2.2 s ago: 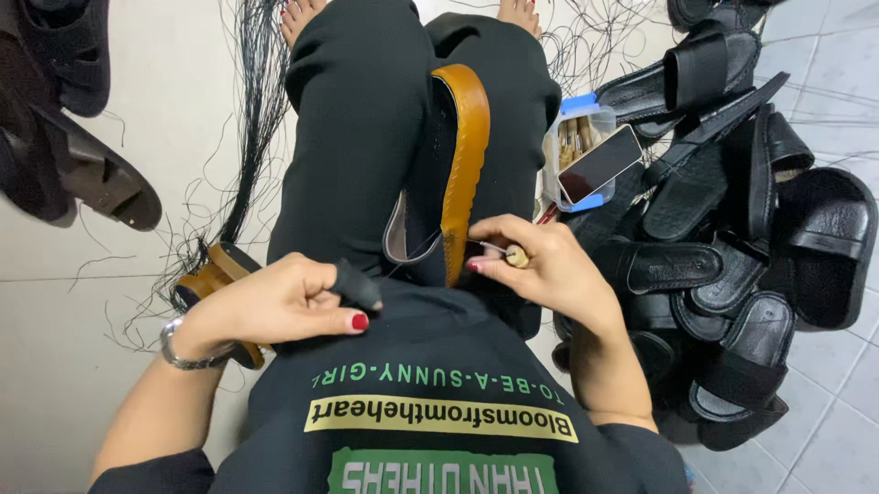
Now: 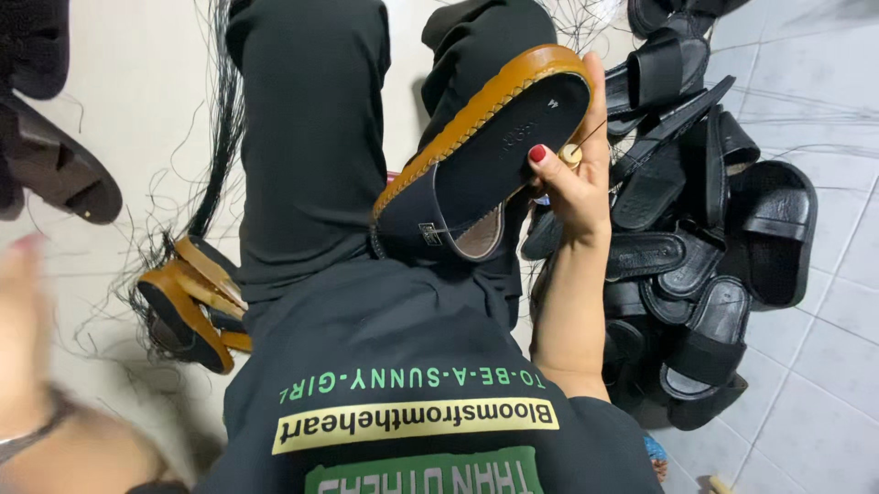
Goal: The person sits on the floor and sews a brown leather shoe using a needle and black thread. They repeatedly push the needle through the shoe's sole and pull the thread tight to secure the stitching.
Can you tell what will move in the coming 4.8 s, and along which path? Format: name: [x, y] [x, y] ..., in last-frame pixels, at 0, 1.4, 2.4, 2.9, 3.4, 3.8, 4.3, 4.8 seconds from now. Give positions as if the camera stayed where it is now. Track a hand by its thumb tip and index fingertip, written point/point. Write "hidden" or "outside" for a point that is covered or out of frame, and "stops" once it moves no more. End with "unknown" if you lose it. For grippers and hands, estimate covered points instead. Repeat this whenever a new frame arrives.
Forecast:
black sandal with brown sole: [481, 158] [455, 130] [453, 132] [455, 125] [447, 122] stops
wooden-handled stitching awl: [571, 154] [486, 200] [473, 201] stops
black sewing thread: hidden hidden hidden [434, 199] [409, 195] [406, 190] stops
left hand: [45, 257]/[43, 286] [439, 226]/[400, 226] [425, 218]/[400, 236] [427, 218]/[401, 224] [353, 199]/[331, 206] [369, 208]/[348, 218] stops
right hand: [536, 145]/[596, 63] [499, 216]/[455, 182] [472, 215]/[455, 190] [491, 216]/[476, 192] [485, 217]/[474, 198] [481, 213]/[475, 196] stops

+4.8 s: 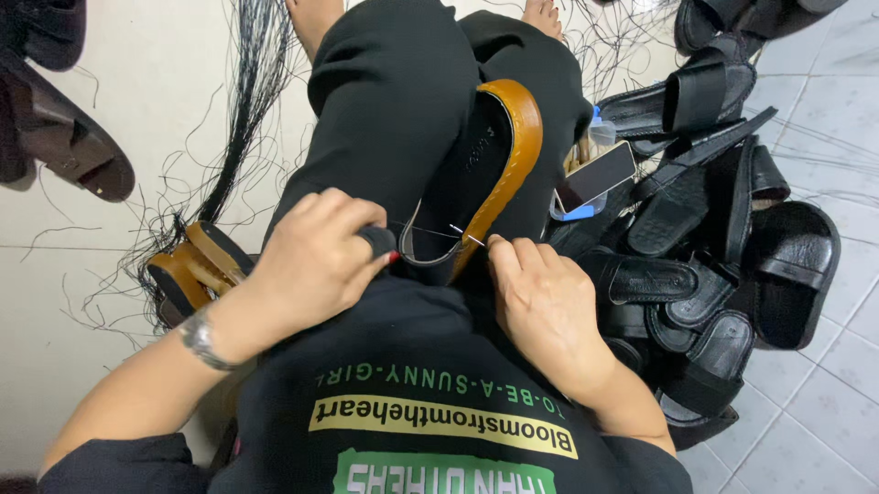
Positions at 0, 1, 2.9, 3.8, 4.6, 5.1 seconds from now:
wooden-handled stitching awl: [490, 247] [486, 244] [829, 336] [514, 246] [527, 252] [530, 251]
black sewing thread: [427, 231] [443, 233] [445, 236] [465, 231] [451, 232] [440, 233]
left hand: [390, 255]/[368, 256] [428, 241]/[427, 232] [62, 103]/[48, 117] [459, 170]/[468, 193] unknown
right hand: [496, 260]/[495, 245] [490, 261]/[487, 245] outside/[862, 360] [473, 231]/[477, 243] [514, 264]/[490, 227] [523, 273]/[489, 223]

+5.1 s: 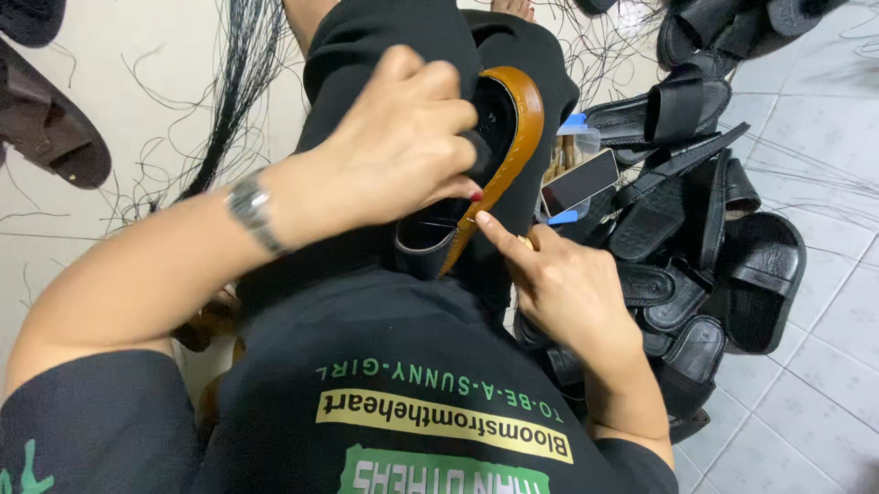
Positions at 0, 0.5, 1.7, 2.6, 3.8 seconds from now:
wooden-handled stitching awl: [522, 243] [503, 234] [488, 236] [535, 255] hidden
black sewing thread: [434, 224] [434, 224] [456, 225] [451, 221] [427, 211]
left hand: [475, 193]/[442, 159] [496, 181]/[467, 156] [438, 242]/[449, 233] [466, 228]/[467, 201] unknown
right hand: [514, 265]/[483, 214] [504, 262]/[487, 208] [491, 252]/[488, 230] [483, 254]/[488, 248] [857, 323]/[850, 342]

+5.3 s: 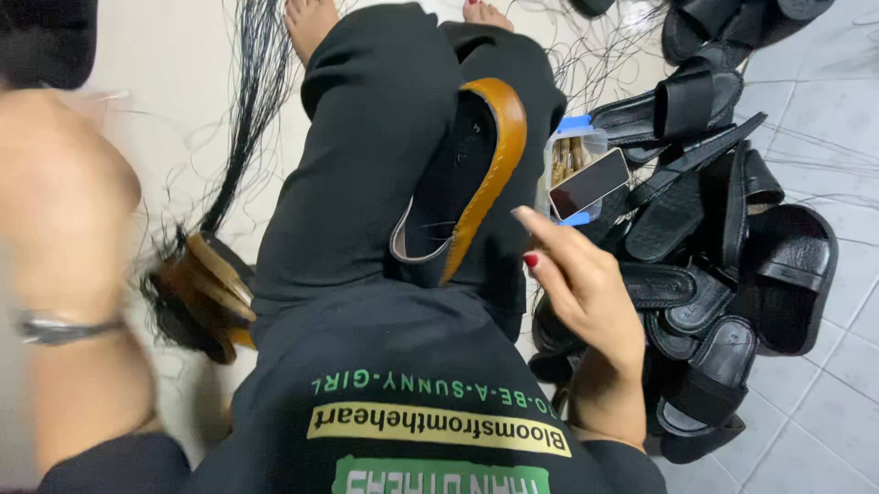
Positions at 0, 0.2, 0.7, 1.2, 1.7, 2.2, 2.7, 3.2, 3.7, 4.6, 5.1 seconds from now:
wooden-handled stitching awl: hidden hidden [522, 244] [523, 251] [491, 232] [488, 232] [485, 233] [488, 230] [482, 231] [525, 254] [530, 258]
black sewing thread: [431, 228] [431, 228] [431, 228] [439, 230] [439, 230] [444, 234] [448, 239] [455, 234] [448, 229] [454, 235] [444, 232]
left hand: [147, 135]/[146, 129] [452, 274]/[447, 193] [207, 153]/[157, 150] [508, 194]/[492, 99] [516, 196]/[500, 99] [469, 238]/[429, 214] [433, 242]/[399, 247] [440, 243]/[412, 248] [437, 236]/[445, 221] [463, 231]/[457, 207] [438, 251]/[426, 240]
right hand: [530, 258]/[521, 214] [512, 256]/[506, 211] [510, 256]/[481, 222] [517, 277]/[488, 217] [503, 263]/[483, 224] [489, 267]/[481, 229] [490, 253]/[488, 230] [495, 250]/[488, 225] [491, 257]/[480, 230] [480, 266]/[486, 265] [493, 259]/[482, 253]

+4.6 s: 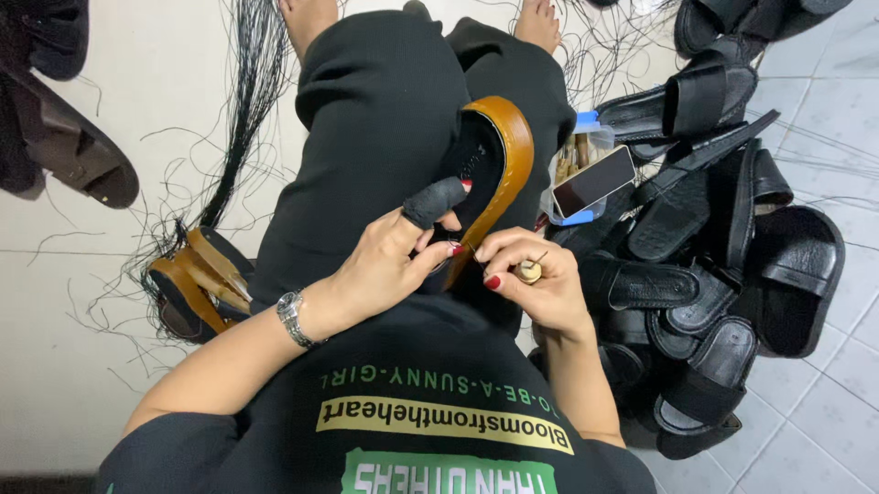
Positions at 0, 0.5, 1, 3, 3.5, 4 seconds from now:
wooden-handled stitching awl: [527, 270] [533, 274] [836, 326] hidden [539, 245] [539, 255]
black sewing thread: [456, 244] [446, 241] [430, 221] [390, 218] [447, 224] [447, 224]
left hand: [465, 247]/[458, 223] [438, 266]/[427, 255] unknown
right hand: [481, 282]/[488, 280] [495, 274]/[484, 267] outside [562, 236]/[561, 220] [521, 259]/[498, 220] [527, 274]/[505, 217]

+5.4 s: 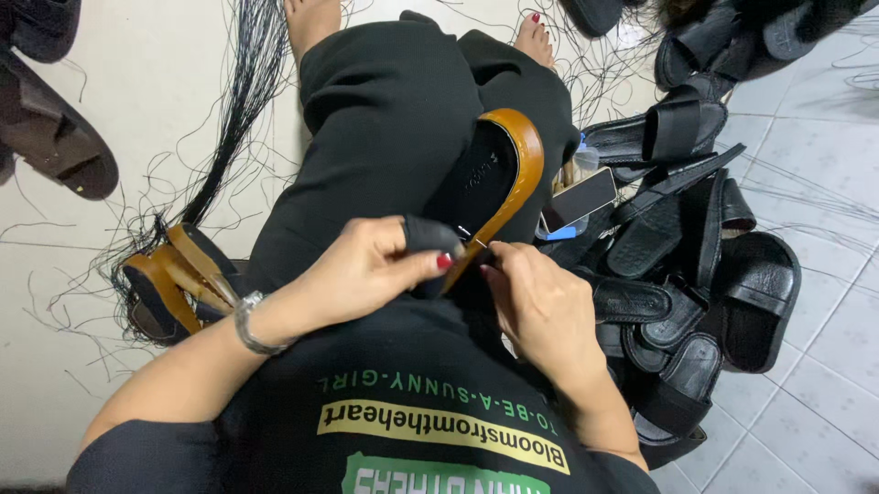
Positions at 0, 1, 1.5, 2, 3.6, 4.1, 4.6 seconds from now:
wooden-handled stitching awl: [492, 251] [540, 271] [520, 287] [852, 372] [532, 264] [528, 273] [513, 264]
black sewing thread: [460, 242] [465, 240] [448, 248] [433, 223] [414, 222] [442, 231] [442, 231]
left hand: [446, 265]/[460, 245] [479, 247]/[473, 218] [429, 242]/[417, 233] [180, 132]/[117, 52] [28, 71]/[50, 91] [506, 221]/[480, 125] [513, 223]/[477, 132]
right hand: [491, 267]/[489, 243] [497, 276]/[505, 282] [482, 279]/[469, 262] [836, 329]/[853, 349] [522, 274]/[497, 236] [525, 309]/[497, 233] [510, 302]/[503, 242]

